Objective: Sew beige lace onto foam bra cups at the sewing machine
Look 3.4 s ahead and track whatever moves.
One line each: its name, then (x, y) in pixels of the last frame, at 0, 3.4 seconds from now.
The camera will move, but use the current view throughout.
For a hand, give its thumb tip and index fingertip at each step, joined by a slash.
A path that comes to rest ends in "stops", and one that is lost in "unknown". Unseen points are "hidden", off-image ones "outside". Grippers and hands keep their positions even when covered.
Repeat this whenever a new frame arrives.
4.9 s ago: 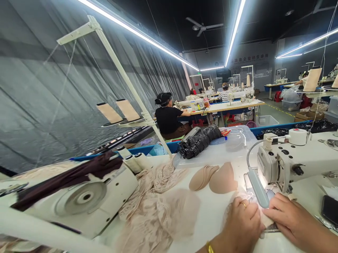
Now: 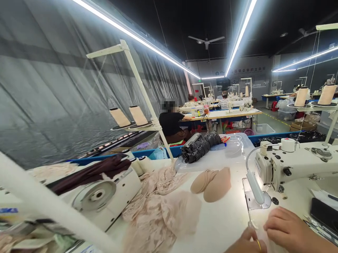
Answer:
beige lace cup panel: (262, 240) (267, 216)
left hand: outside (254, 217)/(254, 215)
right hand: (267, 230)/(267, 238) (280, 206)/(270, 201)

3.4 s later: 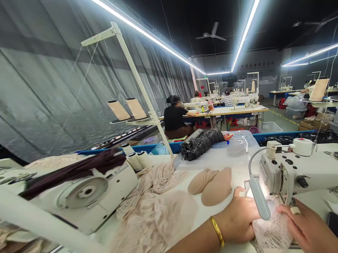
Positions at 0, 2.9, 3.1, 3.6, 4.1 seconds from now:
beige lace cup panel: (271, 228) (268, 209) (268, 210) (268, 209) (267, 215)

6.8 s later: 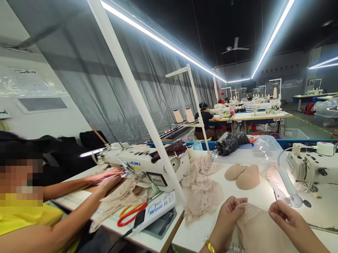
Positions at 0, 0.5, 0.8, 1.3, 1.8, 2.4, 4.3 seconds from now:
beige lace cup panel: (260, 228) (261, 219) (261, 215) (264, 231) (269, 225) (261, 199) (284, 208)
beige foam cup pad: hidden (233, 173) (236, 172) (258, 208) (271, 209) hidden hidden
left hand: (245, 207)/(237, 210) (236, 180)/(236, 172) (238, 169)/(235, 168) (248, 203)/(250, 206) (269, 213)/(261, 204) (272, 217)/(270, 217) (286, 207)/(282, 205)

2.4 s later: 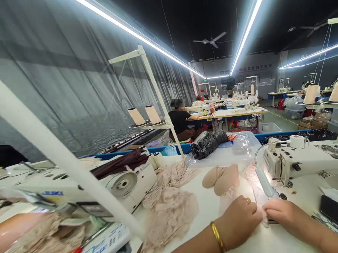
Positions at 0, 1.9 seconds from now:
beige lace cup panel: (242, 205) (265, 208)
left hand: (253, 223)/(252, 224) (266, 207)/(262, 206)
right hand: (270, 210)/(268, 222) (277, 206)/(269, 209)

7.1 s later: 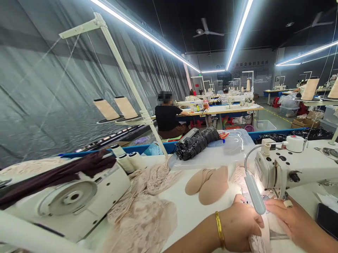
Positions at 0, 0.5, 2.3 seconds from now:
beige lace cup panel: (265, 234) (265, 229) (270, 215)
left hand: outside/(248, 247) (253, 228)/(248, 228) (263, 231)/(260, 218)
right hand: (278, 213)/(262, 209) (279, 217)/(266, 217) (283, 214)/(268, 204)

